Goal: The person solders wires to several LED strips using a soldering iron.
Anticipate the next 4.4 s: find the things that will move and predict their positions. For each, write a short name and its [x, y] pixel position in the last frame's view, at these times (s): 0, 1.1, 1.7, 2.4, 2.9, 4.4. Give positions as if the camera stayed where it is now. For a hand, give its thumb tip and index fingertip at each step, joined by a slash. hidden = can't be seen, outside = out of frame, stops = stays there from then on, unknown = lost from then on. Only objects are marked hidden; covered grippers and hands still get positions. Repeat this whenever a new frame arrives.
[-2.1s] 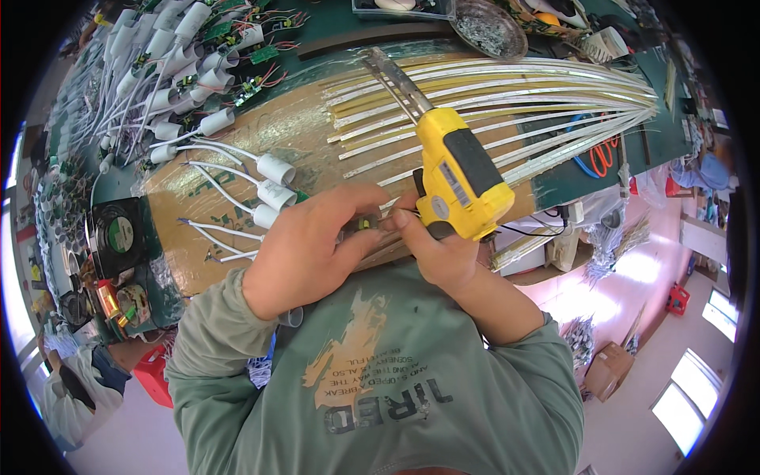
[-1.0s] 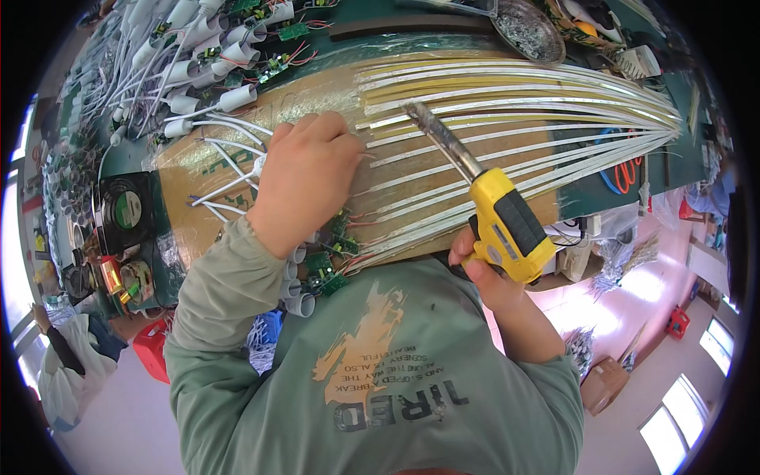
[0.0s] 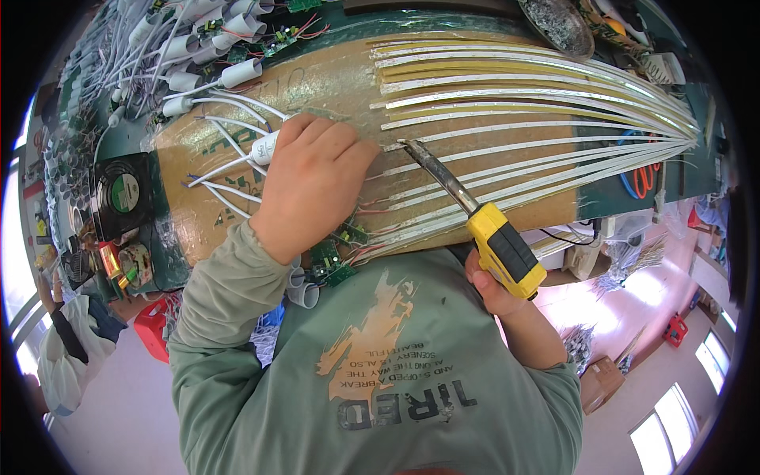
right hand: [469, 274]/[472, 257] [462, 272]/[467, 257] [462, 272]/[467, 250] [469, 270]/[470, 260] [468, 271]/[469, 258] [458, 271]/[465, 240]

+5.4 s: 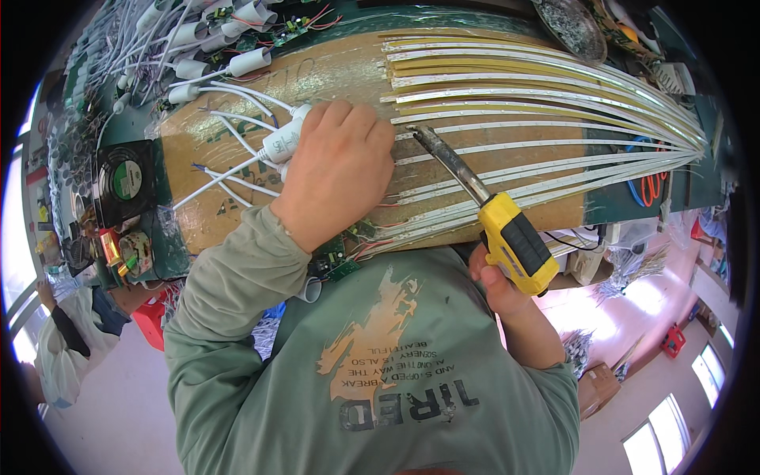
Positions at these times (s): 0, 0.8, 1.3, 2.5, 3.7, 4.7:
yellow soldering gun: [508, 233] [508, 233] [508, 233] [506, 240] [491, 236] [629, 127]
right hand: [473, 271]/[479, 244] [478, 268]/[482, 252] [476, 267]/[480, 255] [474, 274]/[479, 253] [462, 272]/[469, 242] [607, 134]/[601, 128]

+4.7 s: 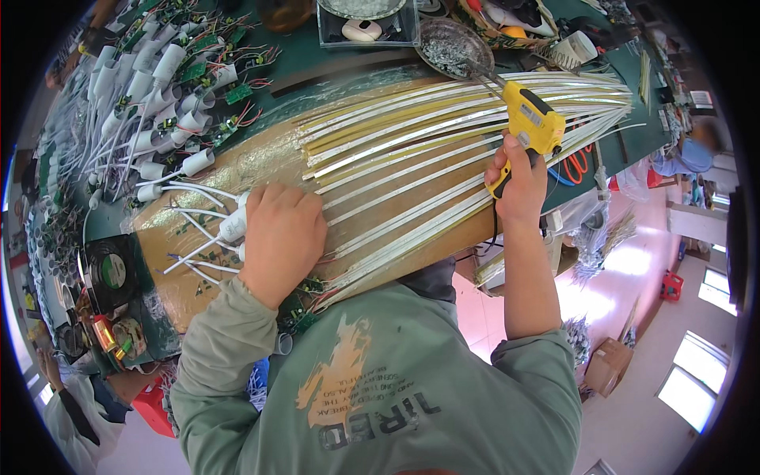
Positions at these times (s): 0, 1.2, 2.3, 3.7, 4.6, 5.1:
yellow soldering gun: [528, 121] [538, 120] [484, 216] [460, 215] [456, 226] [434, 240]
white end cap with cable and driver board: [234, 226] [235, 225] [228, 228] [268, 215] hidden hidden
white end cap with cable and driver board: [197, 162] [197, 162] [197, 162] [223, 182] [223, 199] [226, 196]
left hand: [316, 215]/[313, 216] [316, 217]/[313, 217] [311, 219]/[310, 208] [258, 181]/[251, 156] [299, 197]/[304, 191] [302, 198]/[306, 192]
right hand: [508, 138]/[504, 133] [528, 137]/[515, 140] [471, 260]/[449, 207] [446, 264]/[433, 213] [441, 274]/[428, 219] [419, 289]/[419, 275]

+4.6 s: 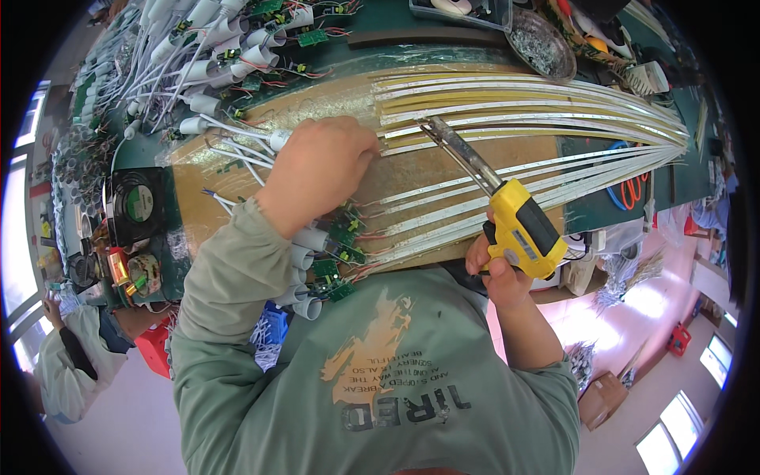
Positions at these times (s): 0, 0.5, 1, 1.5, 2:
yellow soldering gun: [518, 221] [491, 230] [490, 222] stops
right hand: [495, 266]/[489, 208] [466, 277]/[468, 262] [471, 263]/[471, 227] stops

